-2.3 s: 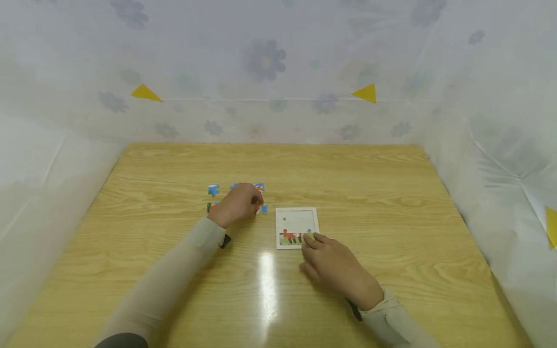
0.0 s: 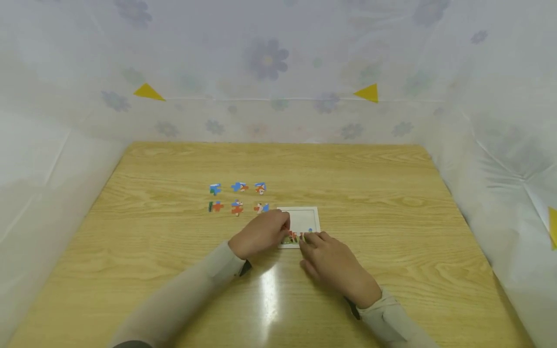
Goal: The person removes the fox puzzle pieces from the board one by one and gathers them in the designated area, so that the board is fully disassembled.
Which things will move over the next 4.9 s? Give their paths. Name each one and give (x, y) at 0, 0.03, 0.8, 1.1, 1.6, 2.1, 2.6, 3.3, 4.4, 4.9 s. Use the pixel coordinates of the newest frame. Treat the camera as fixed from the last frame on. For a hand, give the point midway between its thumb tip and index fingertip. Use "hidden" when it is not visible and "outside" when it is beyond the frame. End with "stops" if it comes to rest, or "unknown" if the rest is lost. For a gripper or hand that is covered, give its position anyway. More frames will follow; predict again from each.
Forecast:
green and orange corner puzzle piece: (286, 237) (286, 237) (235, 228) (214, 223) stops
left hand: (292, 232) (292, 233) (240, 224) (219, 219) (216, 221) (214, 220) (250, 222) (293, 245) (297, 243) (298, 238)

